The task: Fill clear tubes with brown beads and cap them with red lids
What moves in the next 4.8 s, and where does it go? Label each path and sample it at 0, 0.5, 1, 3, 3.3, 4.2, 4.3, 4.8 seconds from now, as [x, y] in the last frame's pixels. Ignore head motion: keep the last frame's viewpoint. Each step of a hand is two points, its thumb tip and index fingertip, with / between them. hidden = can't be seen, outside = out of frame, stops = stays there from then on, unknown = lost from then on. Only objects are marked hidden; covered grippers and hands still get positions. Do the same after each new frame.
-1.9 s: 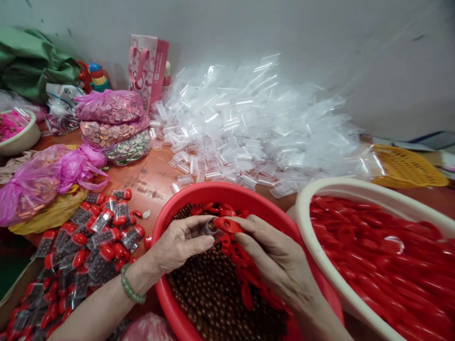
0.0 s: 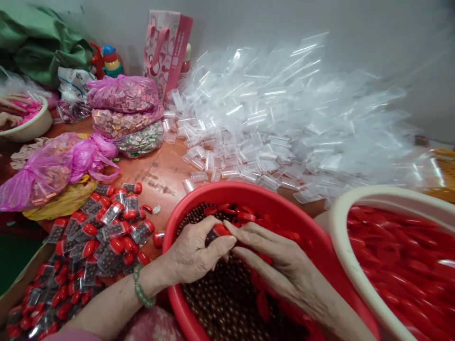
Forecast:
clear plastic tube: [213, 239] [220, 239] [219, 245] [195, 251] hidden hidden hidden hidden
red lid: [223, 231] [232, 233] [226, 236] [199, 241] hidden hidden hidden hidden
left hand: [238, 237]/[229, 246] [248, 251]/[244, 243] [250, 266]/[244, 263] [178, 224]/[199, 249] [142, 224]/[145, 225] [197, 157]/[191, 151] [196, 160]/[191, 154] [199, 166]/[198, 164]
right hand: [237, 247]/[219, 229] [238, 242]/[225, 222] [227, 240]/[216, 228] [212, 251]/[211, 220] [237, 231]/[230, 221] [215, 215]/[211, 216] [214, 214]/[214, 215] [225, 198]/[222, 192]

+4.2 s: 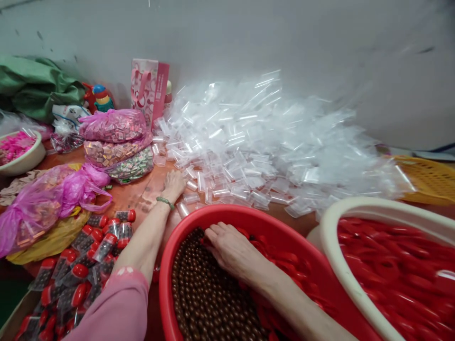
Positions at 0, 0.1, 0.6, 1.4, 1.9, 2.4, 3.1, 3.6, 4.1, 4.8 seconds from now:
clear plastic tube: hidden hidden hidden hidden hidden [222, 305] [203, 287] [206, 285] stops
red lid: hidden hidden hidden hidden hidden hidden hidden hidden [222, 273] [233, 277]
left hand: [188, 180]/[183, 174] [188, 182]/[183, 177] [189, 193]/[188, 190] [188, 250]/[198, 244] [200, 307]/[211, 296] [221, 313]/[236, 298] [213, 301]/[219, 297] [214, 296]/[219, 291] [215, 295]/[220, 285] [212, 293]/[218, 285]
right hand: [212, 241]/[209, 243] [211, 241]/[211, 242] [218, 226]/[214, 218] [197, 266]/[195, 270] [206, 302]/[213, 305] unknown

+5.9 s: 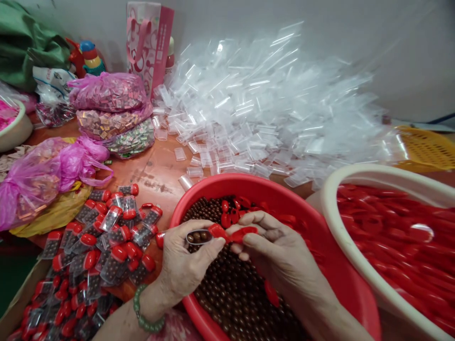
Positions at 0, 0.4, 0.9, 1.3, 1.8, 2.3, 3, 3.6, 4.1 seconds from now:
clear plastic tube: [198, 240] [202, 239] [204, 238] [207, 243] [209, 247] [209, 241] [214, 247] [213, 253] [171, 246]
red lid: [218, 232] [220, 231] [223, 232] [215, 233] [212, 238] [212, 230] [215, 227] [212, 236] [165, 223]
red lid: [243, 234] [229, 228] [231, 229] [238, 235] hidden hidden hidden hidden hidden
left hand: [225, 240]/[222, 232] [226, 239]/[227, 234] [230, 242]/[226, 235] [236, 248]/[232, 248] [243, 257]/[243, 261] [252, 254]/[246, 254] [199, 208]/[236, 231] [207, 225]/[218, 240] [156, 231]/[176, 233]
right hand: [239, 232]/[240, 221] [230, 235]/[213, 214] [233, 235]/[215, 216] [226, 235]/[214, 231] [222, 243]/[201, 236] [211, 250]/[205, 214] [209, 251]/[206, 217] [205, 254]/[200, 224] [168, 254]/[158, 221]

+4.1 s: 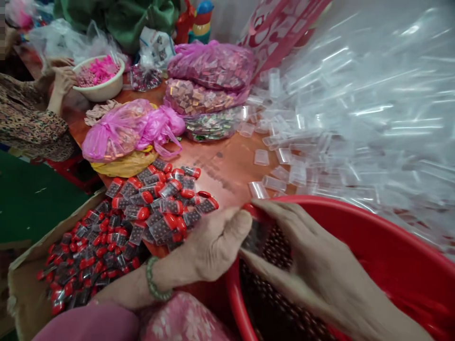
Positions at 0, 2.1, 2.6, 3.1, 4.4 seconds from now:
bunch of red-capped bead tubes: [158, 201] [151, 197] [151, 197] [154, 195] [145, 211]
left hand: [253, 213]/[257, 227] [151, 225]/[148, 210] [122, 228]/[110, 214] [135, 190]/[113, 176] [141, 216]/[139, 196]
right hand: [243, 241]/[245, 205] [164, 218]/[172, 210] [168, 204]/[176, 197] [162, 189]/[169, 168] [176, 243]/[155, 213]

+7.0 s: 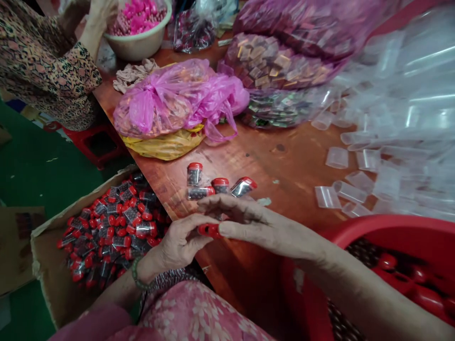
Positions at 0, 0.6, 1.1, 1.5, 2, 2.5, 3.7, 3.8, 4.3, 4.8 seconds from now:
red-capped bead tube: [210, 230] [257, 291] [294, 314] [289, 297] [293, 292] [268, 292] [271, 291] [267, 284] hidden hidden
handful of red-capped bead tubes: [216, 189] [216, 189] [216, 189] [216, 189] [216, 189] [216, 189] [216, 189] [216, 189] [232, 193] [224, 199]
left hand: [214, 236]/[218, 227] [258, 289]/[266, 281] [305, 329]/[282, 302] [313, 326]/[288, 304] [294, 306]/[268, 288] [254, 287]/[251, 278] outside/[287, 264] [298, 338]/[289, 263] [231, 195]/[223, 177] [229, 210]/[232, 180]
right hand: [214, 226]/[197, 208] [261, 281]/[221, 235] [298, 303]/[245, 262] [305, 293]/[250, 253] [286, 227]/[229, 231] [248, 230]/[224, 237] [278, 257]/[247, 276] [272, 246]/[239, 259] [245, 228]/[246, 176] [252, 253]/[233, 192]

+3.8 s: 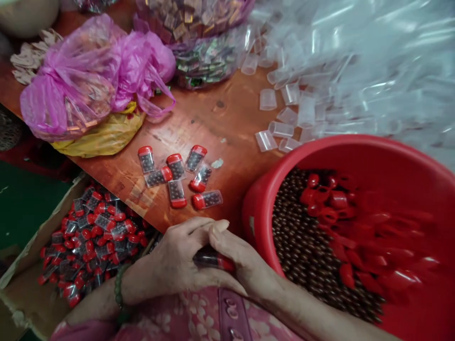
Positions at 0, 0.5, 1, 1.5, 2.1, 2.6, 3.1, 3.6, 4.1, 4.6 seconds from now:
bunch of red-capped bead tubes: [98, 237] [98, 237] [98, 237] [98, 237] [98, 237] [102, 246] [97, 253] [98, 255] [95, 261] [91, 263]
handful of red-capped bead tubes: [178, 176] [179, 176] [183, 180] [170, 182] [101, 230] hidden hidden hidden hidden hidden
left hand: [247, 298]/[232, 228] [177, 178]/[167, 161] [187, 188]/[182, 159] [168, 186]/[160, 163] [94, 230]/[91, 220] [136, 219]/[131, 205] [109, 254]/[101, 237] [81, 282]/[73, 274] [81, 269]/[71, 258] [54, 272]/[46, 269]
right hand: [206, 227]/[190, 245] [199, 203]/[188, 152] [217, 218]/[188, 169] [179, 212]/[174, 173] [106, 252]/[96, 231] [126, 218]/[123, 195] [128, 215]/[124, 193] [125, 217]/[123, 195] [123, 217]/[123, 194] [124, 215]/[122, 190]

